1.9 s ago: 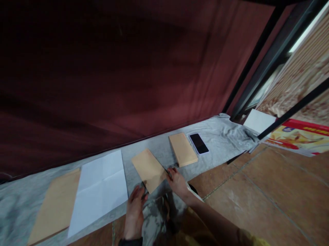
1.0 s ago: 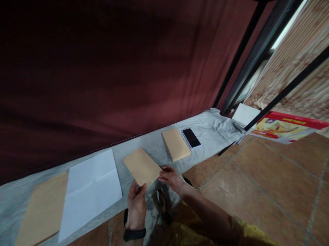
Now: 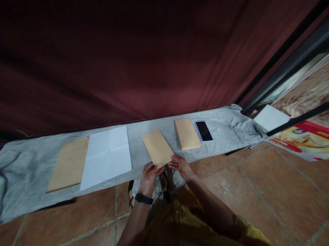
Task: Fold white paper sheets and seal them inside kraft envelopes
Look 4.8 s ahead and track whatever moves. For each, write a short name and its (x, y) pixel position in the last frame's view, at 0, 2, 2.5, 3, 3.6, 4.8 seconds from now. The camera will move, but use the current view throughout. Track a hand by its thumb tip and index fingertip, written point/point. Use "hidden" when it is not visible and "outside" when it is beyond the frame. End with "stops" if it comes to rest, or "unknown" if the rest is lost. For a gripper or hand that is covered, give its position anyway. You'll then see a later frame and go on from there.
kraft envelope: (158, 148) (161, 145) (161, 143) (177, 133) (189, 132) (188, 133)
left hand: (161, 164)/(158, 164) (165, 172)/(168, 159) (161, 171)/(165, 158) (161, 169)/(160, 157) stops
right hand: (172, 156)/(173, 159) (171, 157)/(171, 161) (172, 156)/(172, 160) (187, 147)/(190, 151) (198, 140)/(201, 145) (196, 142)/(197, 146)

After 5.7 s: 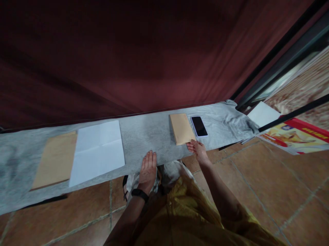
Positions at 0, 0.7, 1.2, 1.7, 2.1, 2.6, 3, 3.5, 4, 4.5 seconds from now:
kraft envelope: (182, 128) (182, 128) (183, 128) (171, 130) (158, 140) stops
left hand: (152, 167)/(155, 154) (154, 167)/(154, 154) (154, 165)/(156, 153) (172, 149)/(171, 148) (163, 155)/(160, 152) (160, 156)/(157, 153) (159, 156)/(155, 155) (158, 156)/(152, 156) (159, 156)/(153, 156) (159, 157)/(154, 158)
right hand: (190, 139)/(190, 143) (190, 139)/(191, 143) (194, 137)/(195, 139) (186, 141)/(187, 143) (172, 149)/(173, 152) (159, 162)/(156, 154) (162, 160)/(161, 150) (167, 160)/(167, 148) (162, 168)/(161, 156) (175, 158)/(172, 154)

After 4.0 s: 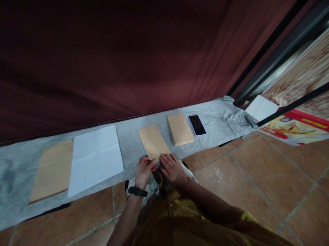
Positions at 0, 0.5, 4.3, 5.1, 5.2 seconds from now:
kraft envelope: (154, 143) (154, 144) (180, 127) stops
left hand: (157, 159)/(151, 159) (157, 161)/(153, 161) (176, 147)/(178, 145) (137, 163)/(131, 157) (132, 165)/(125, 159)
right hand: (162, 170)/(159, 159) (174, 160)/(171, 155) (191, 139)/(189, 139) (179, 155)/(177, 152) (177, 156)/(175, 153)

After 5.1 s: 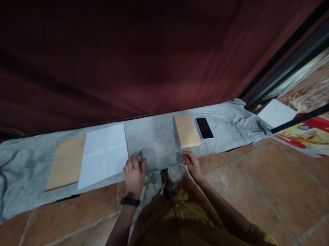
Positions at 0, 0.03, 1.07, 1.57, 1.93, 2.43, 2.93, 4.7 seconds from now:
white paper sheet: (104, 153) (104, 153) (104, 153) (104, 152) (121, 147) (146, 140) (155, 143) (152, 142)
left hand: (143, 162)/(138, 156) (138, 163)/(132, 157) (100, 175)/(79, 178) (100, 175)/(80, 177) (86, 182)/(73, 182) (109, 175)/(99, 168) (101, 174)/(109, 165) (156, 166)/(154, 156)
right hand: (185, 158)/(183, 154) (182, 159)/(180, 155) (129, 170)/(124, 167) (120, 164)/(122, 168) unknown

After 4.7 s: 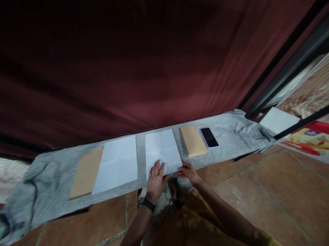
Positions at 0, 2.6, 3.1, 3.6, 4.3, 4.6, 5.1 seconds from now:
white paper sheet: (162, 152) (161, 154) (160, 156) (161, 158) (164, 164) (162, 163) (163, 159)
left hand: (167, 175)/(164, 164) (148, 170)/(143, 162) (150, 171)/(144, 165) (150, 177)/(142, 168) (147, 187)/(142, 174) (141, 180)/(141, 172) (149, 173)/(150, 168)
right hand: (178, 167)/(179, 167) (169, 163)/(167, 156) (171, 160)/(169, 154) (179, 179)/(175, 166) (183, 167)/(176, 163) (184, 166)/(176, 163) (181, 162)/(180, 167)

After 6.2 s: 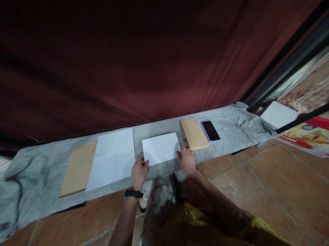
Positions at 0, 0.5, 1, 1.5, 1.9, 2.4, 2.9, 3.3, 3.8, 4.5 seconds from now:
left hand: (147, 160)/(143, 154) (147, 160)/(143, 154) (148, 161)/(143, 154) (155, 161)/(153, 153) (171, 167)/(166, 155) (171, 171)/(167, 158) (168, 171)/(165, 160) (162, 173)/(157, 161) (159, 174)/(152, 162) (158, 174)/(149, 163)
right hand: (178, 152)/(181, 143) (178, 155)/(176, 147) (167, 162)/(164, 154) (166, 163)/(164, 154) (167, 165)/(164, 155) (168, 166)/(165, 157) (171, 168)/(169, 158) (175, 167)/(172, 158) (178, 168)/(177, 157) (180, 168)/(180, 157)

